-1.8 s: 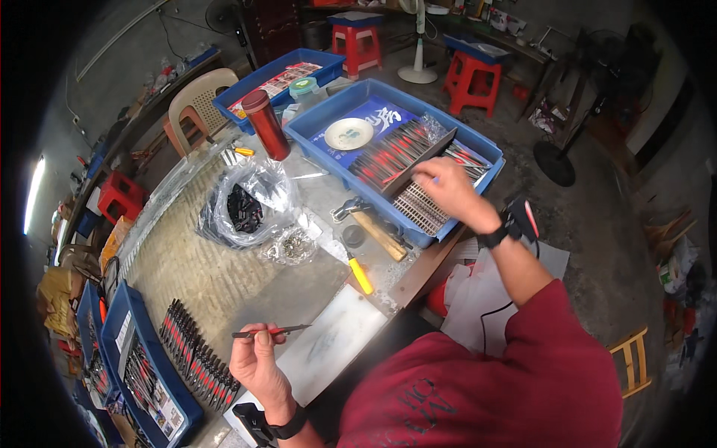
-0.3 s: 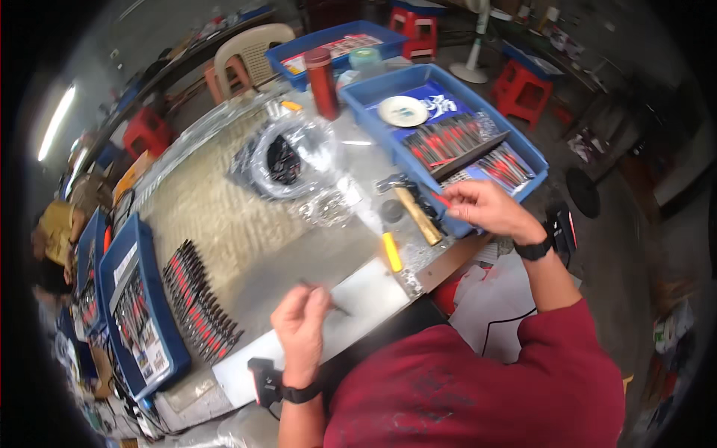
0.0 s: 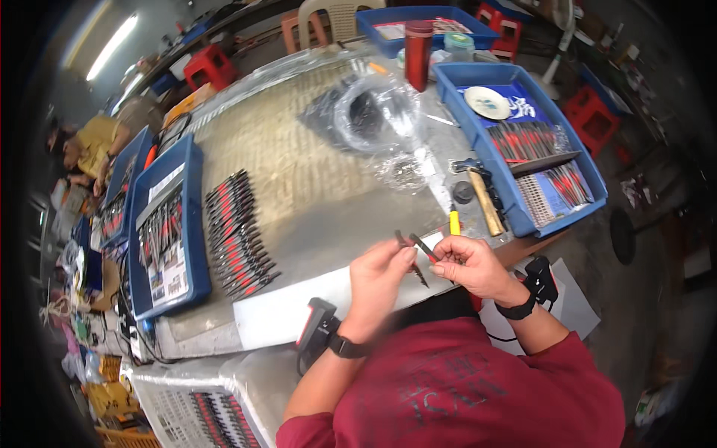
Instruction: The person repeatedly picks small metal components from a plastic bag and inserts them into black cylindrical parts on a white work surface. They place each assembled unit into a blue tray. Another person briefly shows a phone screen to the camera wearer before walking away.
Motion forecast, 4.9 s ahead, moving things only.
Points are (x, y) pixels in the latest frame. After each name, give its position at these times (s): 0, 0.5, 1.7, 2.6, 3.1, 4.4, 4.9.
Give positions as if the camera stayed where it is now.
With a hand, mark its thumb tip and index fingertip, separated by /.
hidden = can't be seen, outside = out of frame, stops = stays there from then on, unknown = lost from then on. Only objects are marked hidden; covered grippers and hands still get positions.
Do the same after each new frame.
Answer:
black and red tweezer arm: (410, 259) (399, 262) (404, 267) (400, 268) (399, 268) (403, 272) (404, 263)
black and red tweezer arm: (427, 251) (406, 259) (405, 266) (401, 266) (400, 266) (405, 271) (406, 262)
left hand: (411, 251)/(413, 246) (399, 254)/(404, 258) (402, 258)/(406, 262) (394, 244)/(399, 251) (392, 243)/(398, 245) (406, 279)/(399, 279) (408, 272)/(405, 263)
right hand: (432, 269)/(432, 260) (411, 275)/(409, 273) (409, 275)/(404, 274) (401, 267)/(395, 265) (399, 265)/(393, 265) (409, 267)/(411, 262) (409, 254)/(414, 257)

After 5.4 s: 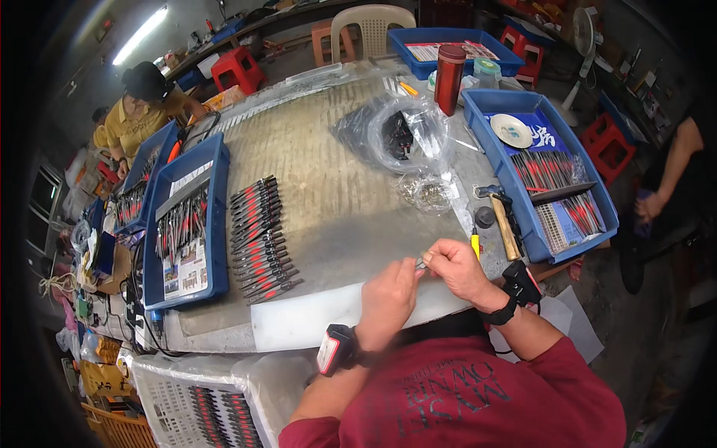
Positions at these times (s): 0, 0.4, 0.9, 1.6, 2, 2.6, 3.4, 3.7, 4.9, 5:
black and red tweezer arm: (420, 264) (404, 262) (404, 267) (395, 264) stops
black and red tweezer arm: (422, 265) (406, 263) (406, 268) (397, 266) stops
black cylindrical end cap: hidden hidden hidden (411, 165) (420, 252) (417, 255) (405, 264) hidden (404, 265) (403, 265)
left hand: (418, 272)/(413, 264) (401, 272)/(394, 270) (401, 276)/(395, 273) (390, 273)/(387, 266) (387, 268)/(381, 266) (384, 267)/(380, 265) (383, 267)/(378, 264) (382, 268)/(379, 263) (387, 268)/(379, 270) (392, 267)/(381, 271)
right hand: (422, 254)/(425, 265) (432, 161)/(433, 157) (400, 153)/(400, 155) (412, 179)/(411, 174) (419, 267)/(419, 256) (416, 270)/(414, 247) (405, 277)/(406, 257) unknown

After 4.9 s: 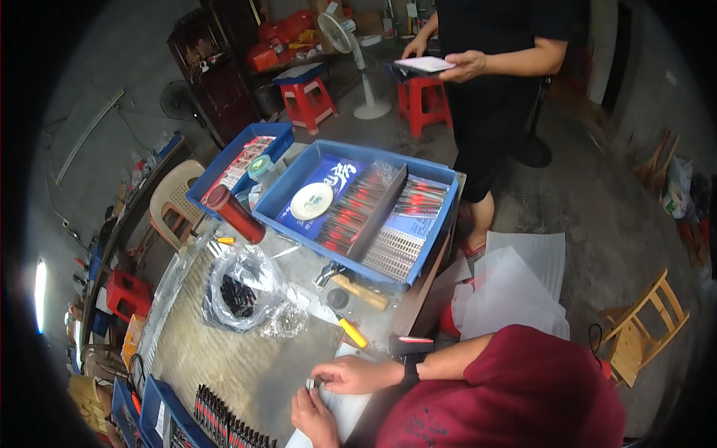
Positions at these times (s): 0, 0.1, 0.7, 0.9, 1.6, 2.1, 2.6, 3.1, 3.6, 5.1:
black and red tweezer arm: (309, 385) (310, 385) (309, 386) (309, 386) (309, 386) (309, 388) (310, 388) (312, 388) (313, 385) (336, 388)
black and red tweezer arm: (311, 385) (312, 385) (310, 386) (310, 386) (311, 386) (311, 388) (312, 387) (314, 388) (316, 386) (337, 388)
black cylindrical end cap: (318, 382) (318, 381) (318, 382) (317, 382) (318, 382) (318, 383) (320, 383) (321, 382) (322, 380) (341, 368)
left hand: (313, 391)/(311, 395) (314, 389)/(312, 395) (312, 389)/(312, 396) (312, 390)/(311, 398) (314, 390)/(314, 399) (312, 394)/(308, 393) (313, 395)/(309, 395) (316, 394)/(310, 393) (317, 393)/(311, 392) (341, 396)/(331, 396)
right hand: (326, 389)/(314, 376) (325, 388)/(314, 376) (324, 388)/(312, 376) (324, 390)/(312, 378) (329, 390)/(315, 379) (330, 390)/(315, 378) (330, 391)/(316, 379) (331, 391)/(316, 379) (332, 389)/(318, 376) (340, 357)/(337, 355)

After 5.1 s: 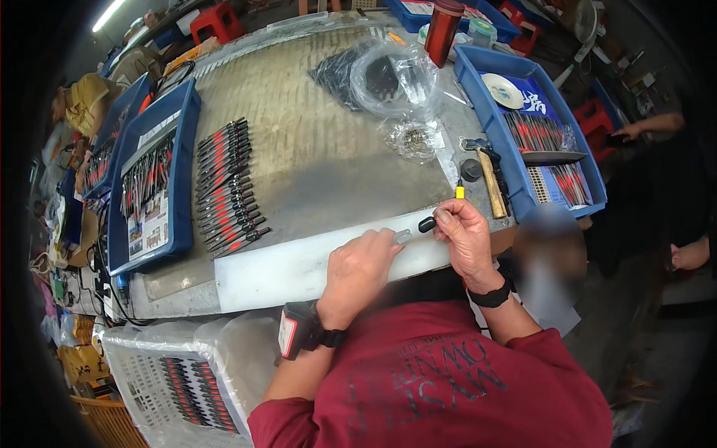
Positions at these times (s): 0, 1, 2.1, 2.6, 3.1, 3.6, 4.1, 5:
black and red tweezer arm: (401, 236) (376, 233) (388, 235) (399, 233) (401, 234) (403, 236) (402, 238) (404, 244)
black and red tweezer arm: (402, 237) (377, 234) (388, 236) (400, 234) (402, 235) (404, 238) (403, 239) (404, 245)
black cylindrical end cap: (427, 224) (394, 230) (415, 222) (429, 219) (428, 222) (421, 230) (422, 231) (417, 241)
left hand: (395, 248)/(390, 239) (369, 240)/(368, 231) (379, 245)/(376, 236) (390, 245)/(386, 234) (396, 245)/(390, 234) (397, 249)/(391, 239) (401, 250)/(387, 249) (402, 253)/(397, 243)
right hand: (440, 214)/(437, 210) (396, 221)/(394, 220) (423, 219)/(420, 214) (439, 216)/(438, 211) (440, 214)/(438, 213) (434, 220)/(432, 222) (434, 220)/(431, 222) (430, 221)/(430, 238)

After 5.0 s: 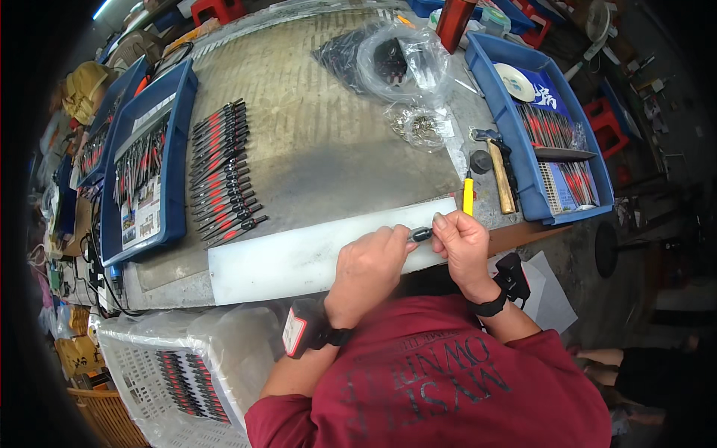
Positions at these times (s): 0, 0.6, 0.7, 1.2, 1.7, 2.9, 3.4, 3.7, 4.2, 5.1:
black and red tweezer arm: (409, 237) (408, 239) (410, 241) (407, 237) (412, 241) (414, 246) (412, 244) (410, 242) (394, 223) (394, 222)
black and red tweezer arm: (409, 239) (408, 240) (410, 242) (408, 239) (414, 243) (414, 247) (412, 245) (410, 243) (394, 224) (394, 223)
black cylindrical end cap: (422, 234) (420, 236) (420, 239) (439, 230) (430, 238) (424, 244) (422, 241) (421, 239) (406, 219) (404, 217)
left hand: (407, 247)/(402, 236) (410, 246)/(401, 240) (410, 249)/(402, 243) (407, 248)/(398, 240) (410, 249)/(401, 243) (409, 256)/(407, 240) (410, 252)/(403, 244) (405, 251)/(402, 237) (393, 234)/(387, 222) (392, 232)/(383, 230)
right hand: (437, 214)/(436, 232) (425, 242)/(423, 225) (427, 243)/(426, 230) (444, 239)/(445, 226) (439, 241)/(436, 230) (426, 249)/(426, 234) (427, 247)/(425, 229) (429, 244)/(424, 224) (447, 204)/(444, 191) (434, 136)/(434, 138)

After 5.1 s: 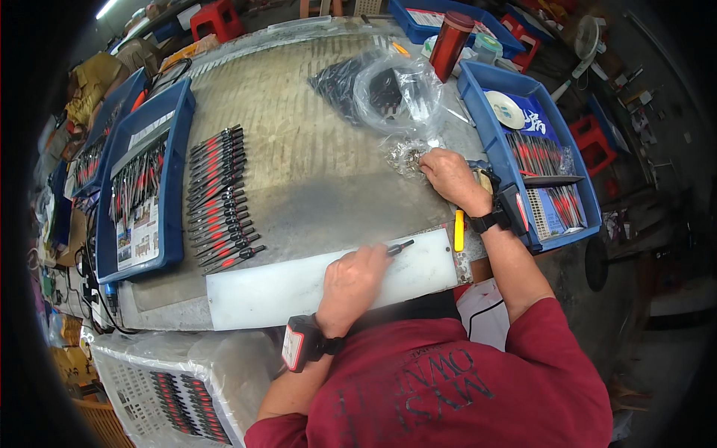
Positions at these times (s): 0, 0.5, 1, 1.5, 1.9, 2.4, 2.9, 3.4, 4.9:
small metal pin: hidden (425, 163) (405, 244) (403, 245) hidden hidden hidden hidden hidden
right hand: (426, 166)/(426, 168) (427, 168)/(430, 166) (406, 242)/(412, 238) (405, 244)/(410, 240) (405, 244)/(408, 241) (406, 246)/(408, 244) (405, 247)/(408, 245) (405, 246)/(407, 245) (424, 161)/(423, 163)

